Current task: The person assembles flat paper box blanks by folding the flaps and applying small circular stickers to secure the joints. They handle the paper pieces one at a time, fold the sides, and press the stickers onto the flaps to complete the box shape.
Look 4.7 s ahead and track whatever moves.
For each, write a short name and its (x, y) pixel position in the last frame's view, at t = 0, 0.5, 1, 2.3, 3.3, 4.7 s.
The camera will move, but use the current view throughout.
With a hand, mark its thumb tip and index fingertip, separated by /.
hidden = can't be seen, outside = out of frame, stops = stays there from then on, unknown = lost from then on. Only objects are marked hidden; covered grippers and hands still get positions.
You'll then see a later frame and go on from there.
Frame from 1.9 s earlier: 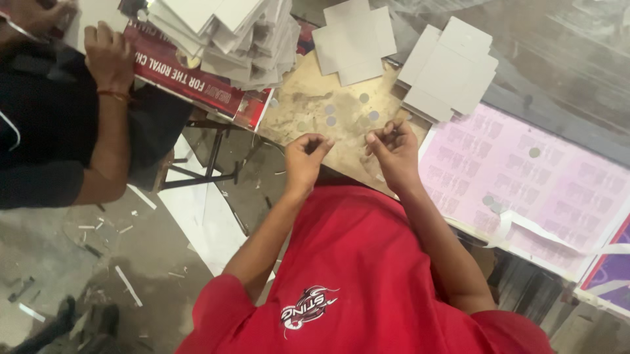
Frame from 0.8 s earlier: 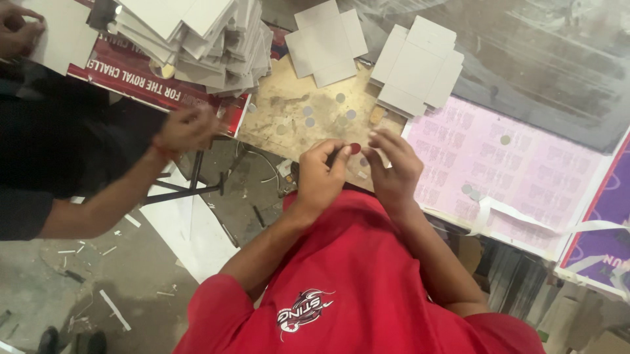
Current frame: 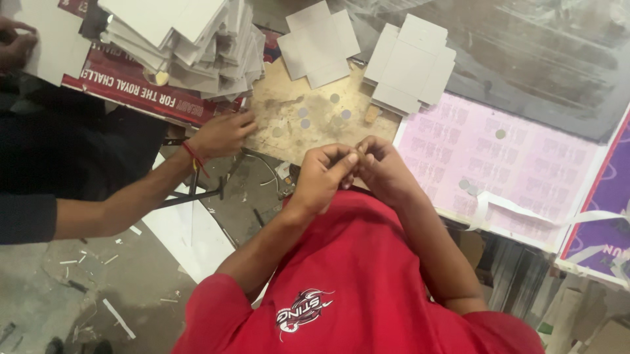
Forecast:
round sticker with red backing: (356, 152) (356, 150) (384, 138) (426, 63) (413, 45) (418, 42)
left hand: (355, 156)/(361, 158) (348, 148)/(354, 149) (357, 144)/(348, 126) (408, 85)/(409, 74) (396, 59)/(393, 54) (405, 50)/(409, 48)
right hand: (370, 158)/(363, 156) (378, 143)/(376, 138) (387, 139)/(380, 143) (417, 99)/(434, 86) (389, 108)/(406, 81) (389, 105)/(405, 81)

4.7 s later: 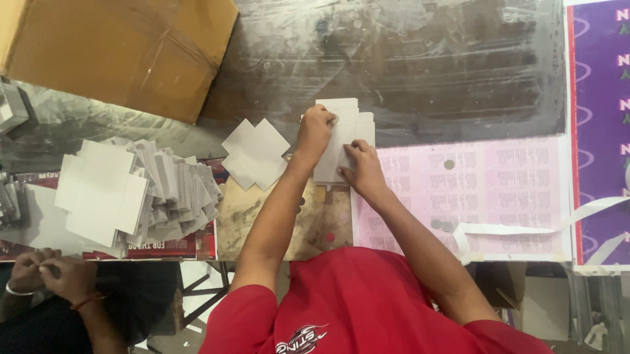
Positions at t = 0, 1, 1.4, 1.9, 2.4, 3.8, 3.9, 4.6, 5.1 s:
round sticker with red backing: hidden hidden hidden hidden hidden (294, 245) (304, 243) (332, 238) (329, 242)
left hand: (333, 121)/(337, 117) (346, 118)/(330, 112) (329, 114)/(330, 106) (316, 124)/(315, 119) (290, 246)/(287, 242) (292, 252)/(279, 225) (296, 251)/(274, 221) (322, 251)/(300, 232) (322, 242)/(308, 223)
right hand: (340, 172)/(345, 146) (341, 159)/(338, 115) (340, 143)/(339, 138) (346, 141)/(345, 127) (345, 158)/(339, 134) (304, 243)/(302, 216) (314, 237)/(313, 214) (345, 239)/(352, 233) (332, 244)/(337, 245)

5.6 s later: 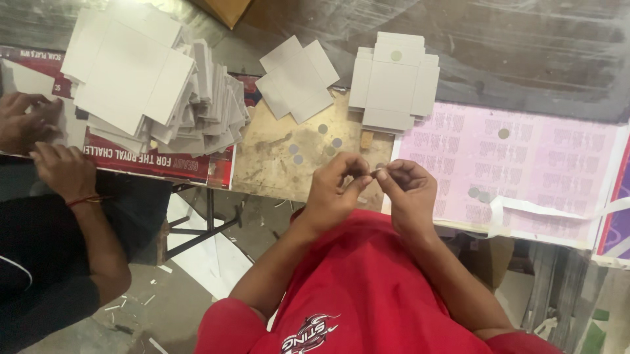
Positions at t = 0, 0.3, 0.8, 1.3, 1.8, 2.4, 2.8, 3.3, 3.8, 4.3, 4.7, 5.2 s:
round sticker with red backing: (374, 173) (383, 165) (380, 172) (382, 170) (384, 186) (380, 180) (381, 188) (381, 195) (379, 189) (382, 196) (377, 199) (375, 191)
left hand: (370, 179)/(367, 167) (370, 175)/(365, 143) (378, 182)/(380, 165) (376, 186)/(376, 159) (376, 186)/(380, 172) (375, 186)/(370, 167) (374, 193)/(372, 175) (373, 196)/(370, 176) (374, 195)/(369, 175) (373, 206)/(375, 190) (367, 206)/(368, 184) (371, 198)/(362, 177)
right hand: (383, 175)/(389, 168) (392, 167)/(402, 162) (387, 173)/(396, 175) (392, 173)/(409, 181) (392, 182)/(407, 187) (385, 184)/(408, 169) (388, 189)/(406, 186) (390, 188)/(401, 186) (385, 191)/(404, 176) (379, 201)/(394, 204) (384, 196)/(400, 201) (382, 195)/(391, 190)

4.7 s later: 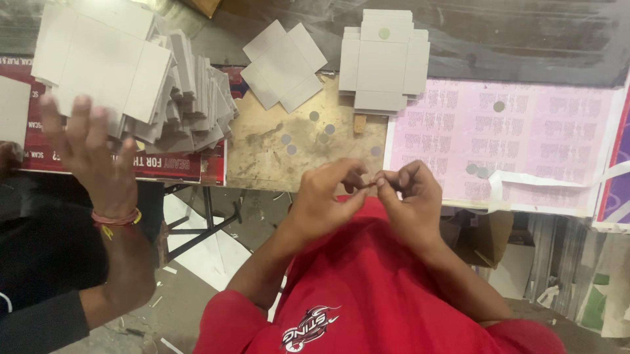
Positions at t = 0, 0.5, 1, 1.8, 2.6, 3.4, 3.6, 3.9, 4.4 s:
round sticker with red backing: (374, 183) (372, 175) (373, 166) (371, 163) (378, 162) (374, 174) (378, 179) (396, 160) (388, 161)
left hand: (365, 191)/(364, 168) (368, 182)/(358, 162) (366, 173)/(354, 146) (362, 169)/(363, 137) (364, 176)/(341, 126) (376, 184)/(379, 159) (379, 182)/(376, 154) (369, 163)/(361, 159) (383, 166)/(379, 158)
right hand: (382, 180)/(398, 183) (379, 179)/(388, 172) (381, 163)/(391, 157) (378, 166)/(380, 153) (383, 162)/(388, 155) (380, 174)/(390, 170) (387, 176)/(401, 172) (406, 153)/(420, 156) (395, 157)/(416, 167)

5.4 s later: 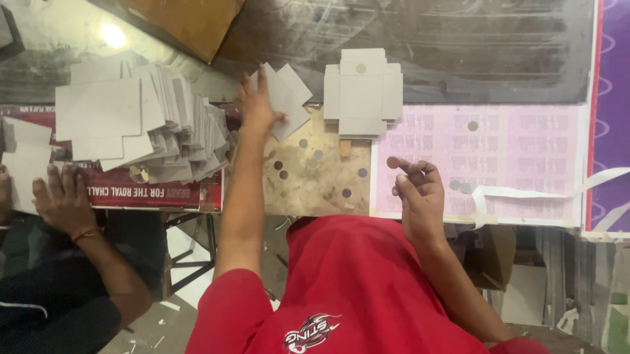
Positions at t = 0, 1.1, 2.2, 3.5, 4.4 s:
round sticker with red backing: (393, 162) (430, 176) (374, 62) (372, 59) (366, 66)
single white box blank: (282, 99) (365, 94) stops
left hand: (288, 119)/(259, 62) (367, 64)/(373, 50) (368, 120)/(367, 88) (369, 120)/(366, 87) (365, 110)/(356, 77)
right hand: (401, 179)/(414, 166) (437, 179)/(457, 176) (369, 57)/(390, 21) (362, 44)/(371, 29) (397, 69)/(415, 59)

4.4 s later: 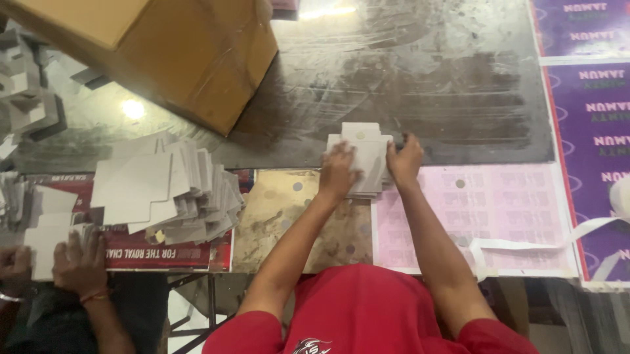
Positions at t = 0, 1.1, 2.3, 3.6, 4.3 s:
round sticker with red backing: (361, 135) hidden (361, 115) (361, 120) (361, 120)
single white box blank: (361, 158) (370, 162) (357, 140) stops
stack of white box blanks: (361, 165) (370, 165) (357, 140) stops
left hand: (363, 172)/(353, 144) (354, 174)/(345, 160) (346, 128)/(330, 123) (349, 219)/(336, 194) (352, 225)/(342, 199)
right hand: (388, 137)/(403, 129) (380, 171)/(400, 152) (375, 134)/(382, 118) outside/(596, 322) outside

